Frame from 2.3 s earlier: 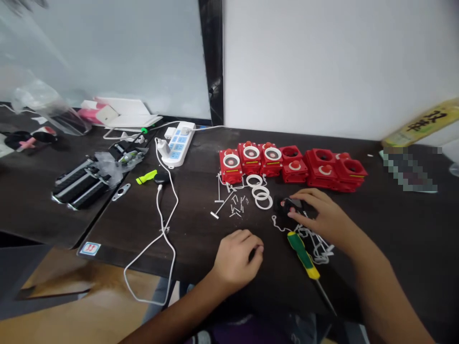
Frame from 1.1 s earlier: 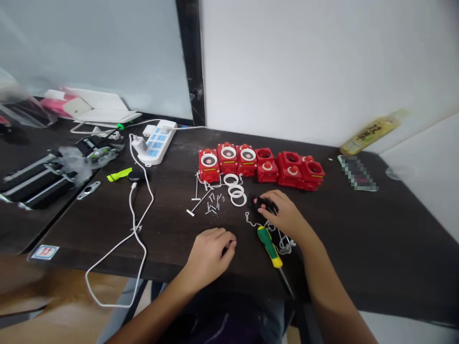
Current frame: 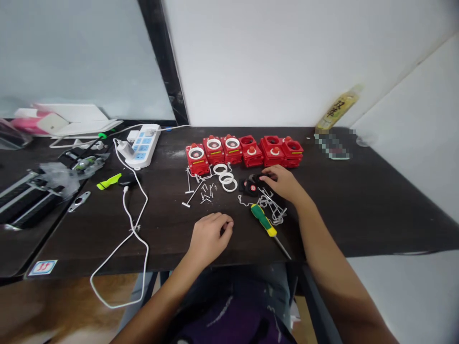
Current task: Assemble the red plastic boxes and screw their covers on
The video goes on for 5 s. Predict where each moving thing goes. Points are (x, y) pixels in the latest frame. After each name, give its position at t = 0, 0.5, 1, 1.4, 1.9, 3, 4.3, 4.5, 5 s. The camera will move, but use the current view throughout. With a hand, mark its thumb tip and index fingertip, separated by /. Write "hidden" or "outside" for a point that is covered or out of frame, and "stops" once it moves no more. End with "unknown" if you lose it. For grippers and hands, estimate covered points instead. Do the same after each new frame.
white plastic ring: (220, 169) (220, 169) (224, 171) (228, 176) (230, 177) (230, 180) (232, 181) (230, 182) (234, 184)
white plastic ring: (226, 178) (226, 178) (226, 178) (229, 181) (231, 182) (231, 184) stops
left hand: (230, 223)/(232, 227) (218, 188)/(222, 189) (223, 175)/(225, 177) (229, 185)/(229, 184) (230, 185)/(231, 186) (235, 194)/(236, 178) (236, 191)/(236, 172) (233, 182)/(231, 167) (232, 181)/(232, 169)
right hand: (263, 176)/(262, 174) (263, 196)/(269, 193) (265, 193)/(269, 190) (265, 190)/(268, 190) (266, 189)/(268, 189) (266, 188)/(268, 188) (268, 185)/(271, 186) (272, 177)/(273, 180) (249, 149)/(249, 144)

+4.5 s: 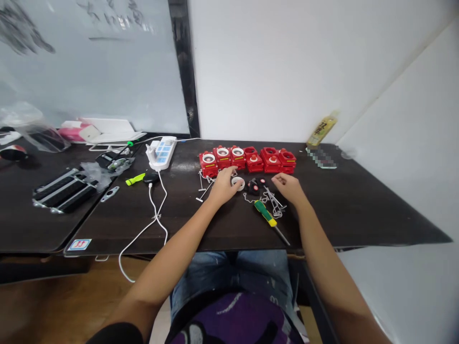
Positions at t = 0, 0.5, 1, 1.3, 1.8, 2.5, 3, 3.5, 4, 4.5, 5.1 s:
red plastic box with white ring: (237, 157) (237, 157) (237, 157) (237, 157) (237, 157) (237, 157) (237, 157) (237, 157) (238, 156) (238, 151) (247, 119)
white plastic ring: (239, 185) (241, 186) (240, 190) (240, 190) (240, 190) (240, 189) (241, 189) (239, 196) stops
left hand: (240, 181)/(239, 169) (239, 180)/(240, 170) (241, 198)/(246, 180) (239, 196)/(244, 181) (240, 195)/(244, 182) (239, 195)/(243, 180) (239, 195)/(243, 179) (240, 191)/(242, 183) (235, 178)/(239, 175) (217, 164)/(221, 162) (222, 171)/(224, 167)
right hand: (272, 180)/(273, 183) (253, 157)/(252, 153) (257, 157)/(255, 156) (257, 156)/(255, 155) (256, 157)/(255, 158) (256, 158)/(255, 157) (259, 154)/(256, 154) (255, 158)/(250, 160) (235, 158)/(232, 147) (237, 153)/(234, 141) (247, 124)/(251, 107)

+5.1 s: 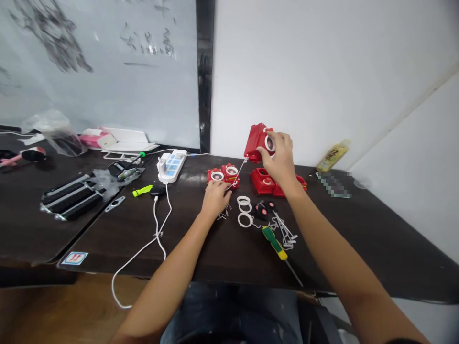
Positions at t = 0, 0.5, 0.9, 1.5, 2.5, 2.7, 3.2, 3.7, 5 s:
red plastic box with white ring: (260, 143) (263, 159) (262, 174) (246, 244) (249, 244) (250, 246) (251, 247) (252, 247) (231, 242)
white pull cord with T-handle: (240, 169) (240, 185) (233, 182) (219, 229) (221, 241) stops
left hand: (229, 190)/(231, 186) (232, 187)/(234, 187) (232, 175)/(231, 174) (225, 230)/(223, 233) (212, 219)/(212, 219) (211, 216)/(209, 218) (202, 203)/(201, 204) (242, 251)/(257, 230) (229, 255)/(227, 234)
right hand: (260, 148)/(265, 132) (265, 164)/(269, 151) (266, 179)/(269, 166) (254, 253)/(247, 231) (254, 260)/(254, 238) (257, 258)/(259, 233) (274, 247)/(272, 234) (275, 249)/(273, 242) (275, 238)/(284, 253)

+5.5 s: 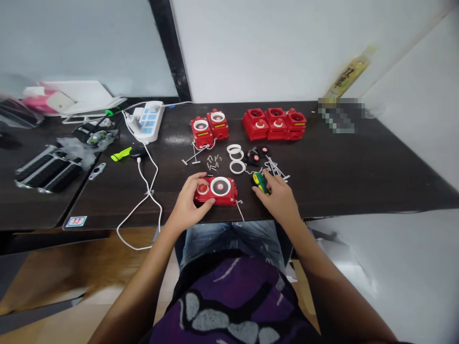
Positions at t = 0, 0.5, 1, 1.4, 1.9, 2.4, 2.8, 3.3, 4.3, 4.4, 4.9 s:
red plastic box with white ring: (216, 190) (211, 191) (206, 188) (204, 189) (209, 186) stops
white charging cable: (150, 193) (150, 193) (150, 193) (150, 193) (150, 193) (150, 193) (150, 193) (150, 193) (133, 183) (134, 189) (134, 189)
white pull cord with T-handle: (241, 212) (233, 218) (250, 210) (244, 185) (231, 179) (229, 160) (233, 162) stops
left hand: (212, 199)/(209, 187) (200, 198)/(201, 191) (193, 192)/(195, 187) (197, 188)/(202, 178) (231, 172)/(233, 176) (231, 148)/(231, 149) (237, 144)/(238, 145) (208, 152)/(211, 152) (177, 151)/(179, 151) (203, 144)/(205, 143) (235, 149)/(237, 150)
right hand: (259, 187)/(261, 174) (229, 232)/(227, 235) (273, 238)/(265, 235) (265, 186)/(257, 187) (239, 175)/(236, 179) (240, 153)/(239, 156) (241, 149)/(239, 149) (243, 147)/(242, 153) (241, 149)/(238, 154) stops

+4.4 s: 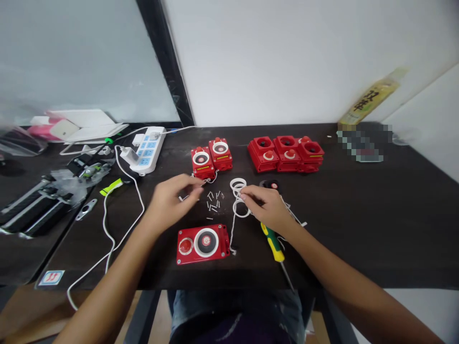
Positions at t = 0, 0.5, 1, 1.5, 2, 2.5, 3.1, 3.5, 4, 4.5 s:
left hand: (198, 190)/(201, 186) (237, 193)/(239, 194) (239, 195)/(240, 197) (239, 197)/(241, 195) (237, 197)/(238, 198) (236, 199)/(238, 200) stops

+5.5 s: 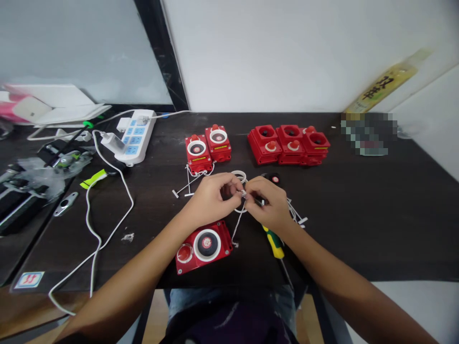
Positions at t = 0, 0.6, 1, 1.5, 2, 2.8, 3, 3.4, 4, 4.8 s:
white pull cord with T-handle: (242, 208) (240, 210) (239, 209) (242, 207) (242, 206) (240, 197) (238, 193) (242, 201) (232, 224) (239, 217)
left hand: (238, 195)/(241, 195) (236, 195)/(238, 196) (234, 195)/(236, 196) (236, 196)/(237, 197) (236, 195)/(237, 197) (229, 174)/(227, 177) (221, 164)/(219, 167) (245, 190)/(242, 195) (232, 205)/(226, 210) (245, 200)/(239, 207)
right hand: (249, 195)/(247, 199) (245, 196)/(243, 198) (246, 197)/(246, 200) (247, 195)/(246, 199) (247, 194)/(246, 198) (245, 197)/(238, 186) (244, 195)/(236, 190) (250, 184)/(247, 177) (294, 158)/(292, 152) (282, 188)/(281, 193)

